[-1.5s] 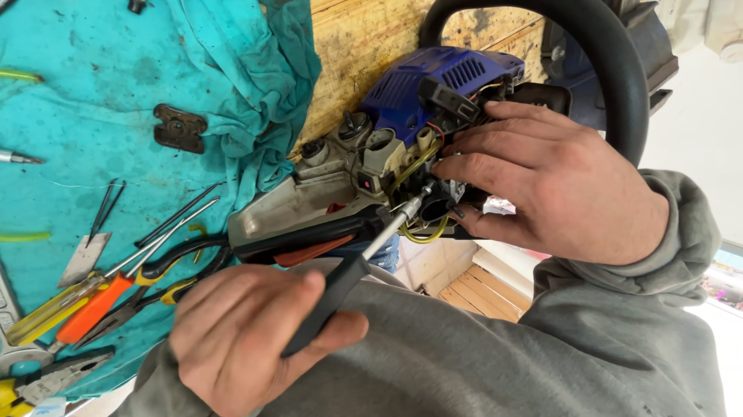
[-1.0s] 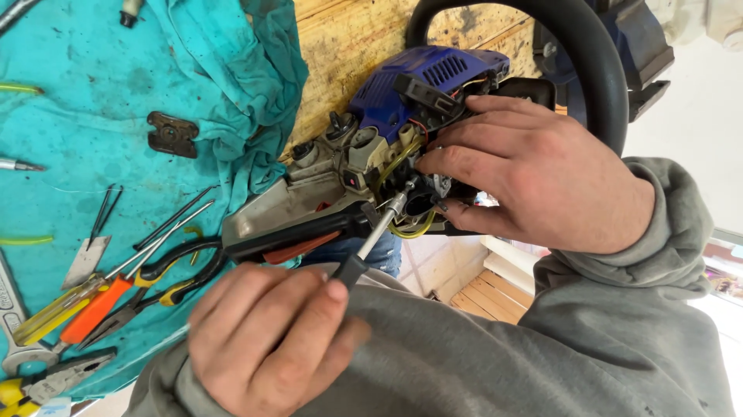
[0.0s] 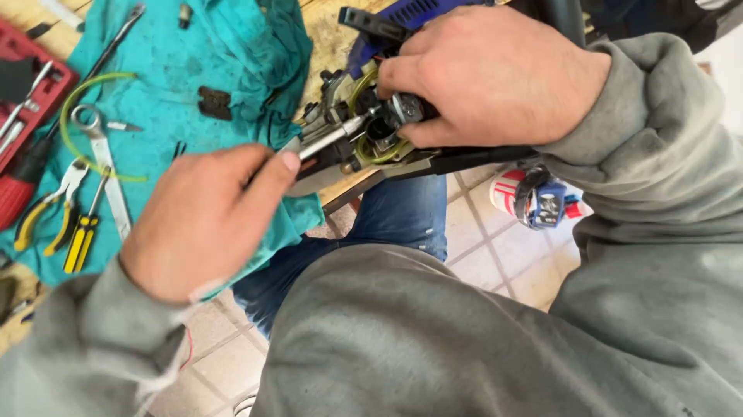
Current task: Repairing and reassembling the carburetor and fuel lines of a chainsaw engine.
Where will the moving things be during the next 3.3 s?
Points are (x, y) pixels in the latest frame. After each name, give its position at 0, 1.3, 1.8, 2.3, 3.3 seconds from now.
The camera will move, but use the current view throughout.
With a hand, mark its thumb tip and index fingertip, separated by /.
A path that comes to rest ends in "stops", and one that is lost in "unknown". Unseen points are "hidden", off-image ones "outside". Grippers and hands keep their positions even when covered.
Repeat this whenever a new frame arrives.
socket screwdriver with dark grey handle: (288, 160) (307, 167) (297, 157) (297, 152) (302, 153)
left hand: (293, 169)/(274, 176) (328, 183)/(302, 169) (323, 177)/(296, 166) (314, 171)/(288, 161) (319, 150)/(301, 182)
right hand: (414, 139)/(399, 95) (423, 134)/(416, 95) unknown

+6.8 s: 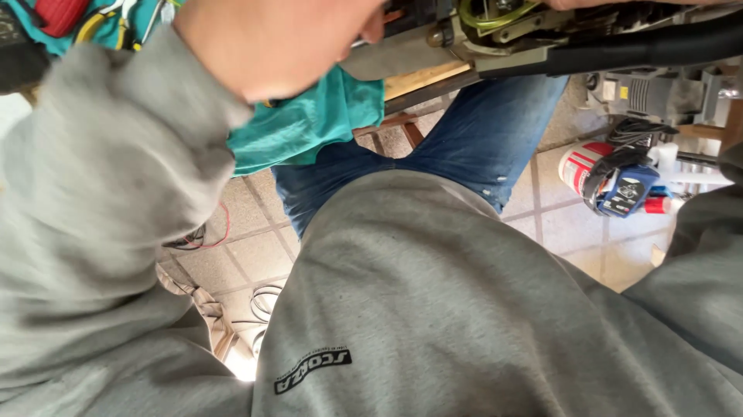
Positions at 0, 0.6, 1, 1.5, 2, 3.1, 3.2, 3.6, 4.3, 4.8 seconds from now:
socket screwdriver with dark grey handle: hidden hidden outside outside outside (400, 12) outside (406, 9) outside (382, 13)
left hand: (372, 6)/(362, 29) (395, 5)/(350, 19) (392, 32)/(367, 12) (394, 3)/(357, 13) outside/(385, 43) (409, 19)/(379, 72) (415, 22)/(383, 37) (416, 33)/(366, 46) (386, 23)/(376, 9) (405, 27)/(369, 29)

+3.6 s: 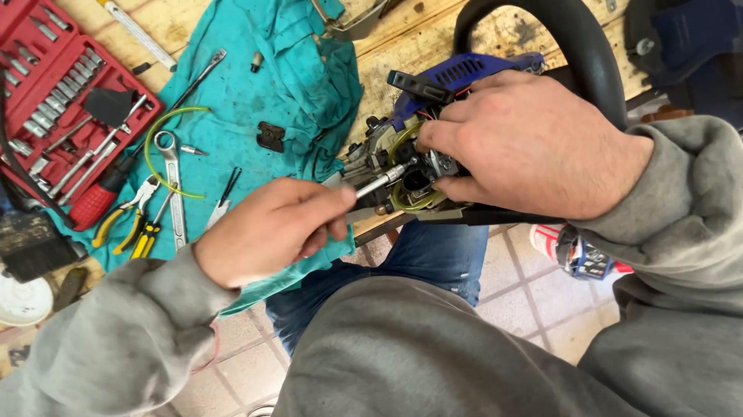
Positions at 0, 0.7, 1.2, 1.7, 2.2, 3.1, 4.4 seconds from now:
socket screwdriver with dark grey handle: (346, 198) (332, 203) (327, 210) (328, 209) (334, 210) (355, 204) (347, 202)
left hand: (355, 216)/(322, 224) (330, 220)/(322, 210) (344, 219)/(320, 219) (346, 220)/(329, 225) (346, 221)/(342, 205) (366, 234)/(372, 182) (338, 224)/(366, 189)
right hand: (444, 188)/(434, 142) (442, 191)/(443, 150) (442, 192)/(440, 155) (444, 195)/(439, 152) (445, 201)/(442, 153) (449, 199)/(449, 158) (452, 203)/(449, 160)

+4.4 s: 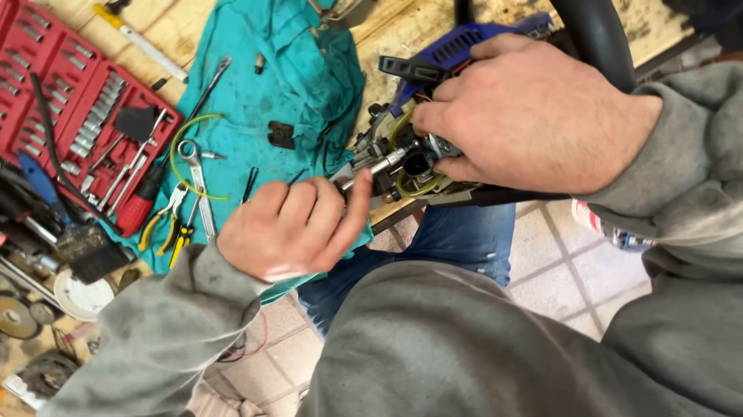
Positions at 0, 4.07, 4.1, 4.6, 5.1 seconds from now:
socket screwdriver with dark grey handle: (344, 188) (352, 167) (347, 173) (328, 223) (334, 234)
left hand: (337, 210)/(360, 173) (362, 184)/(373, 147) (359, 191)/(371, 153) (339, 230)/(345, 190) (344, 244)/(355, 205)
right hand: (454, 179)/(447, 134) (503, 70)/(519, 50) (480, 115)/(514, 81) (424, 387)/(431, 344) (403, 220)/(368, 215)

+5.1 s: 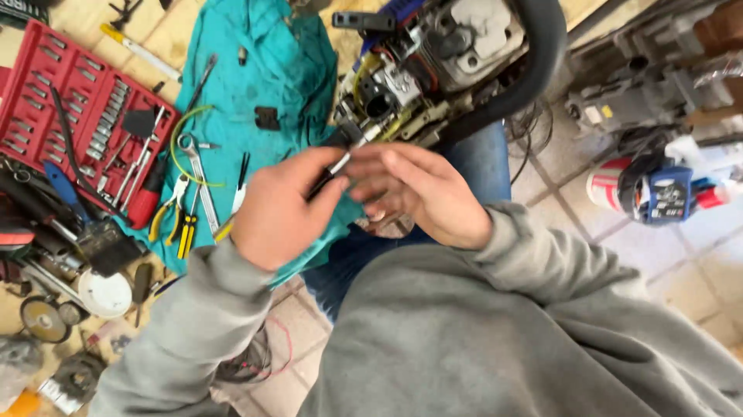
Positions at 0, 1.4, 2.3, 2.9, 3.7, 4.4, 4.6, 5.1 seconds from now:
socket screwdriver with dark grey handle: (327, 175) (346, 161) (339, 174) (342, 166) (348, 168) (355, 172) (356, 169) (352, 158)
left hand: (337, 185)/(345, 145) (331, 176)/(322, 151) (340, 190)/(327, 180) (333, 178)/(329, 155) (330, 198)/(307, 186) (335, 207)/(337, 211) (318, 209)/(306, 194) (307, 203)/(294, 172)
right hand: (389, 153)/(358, 154) (382, 134)/(358, 135) (380, 143)/(361, 142) (378, 144)/(357, 141) (393, 146)/(369, 138) (407, 138)/(383, 128) (406, 139)/(380, 131) (404, 133)/(381, 124)

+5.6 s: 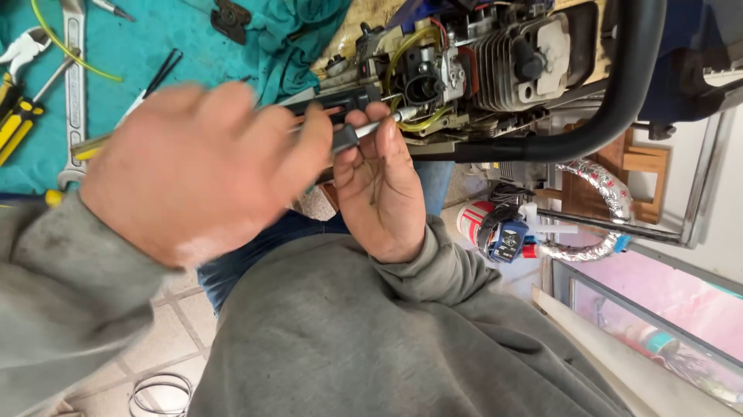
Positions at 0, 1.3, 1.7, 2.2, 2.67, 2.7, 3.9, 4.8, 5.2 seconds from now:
socket screwdriver with dark grey handle: (345, 138) (344, 141) (347, 139) (347, 139) (350, 144) (350, 143) (333, 148) (329, 136) (308, 131)
left hand: (311, 172)/(300, 124) (290, 163)/(290, 128) (290, 172)/(301, 134) (296, 165)/(287, 141) (325, 176)/(332, 137) (333, 181)/(324, 145) (322, 165)/(322, 129) (362, 158)/(337, 140) (320, 114)/(310, 163)
right hand: (395, 131)/(377, 111) (399, 132)/(378, 112) (400, 131)/(379, 112) (397, 131)/(376, 112) (401, 136)/(377, 120) (400, 137)/(376, 120) (387, 135)/(362, 119) (376, 133)/(352, 110) (399, 150)/(348, 119)

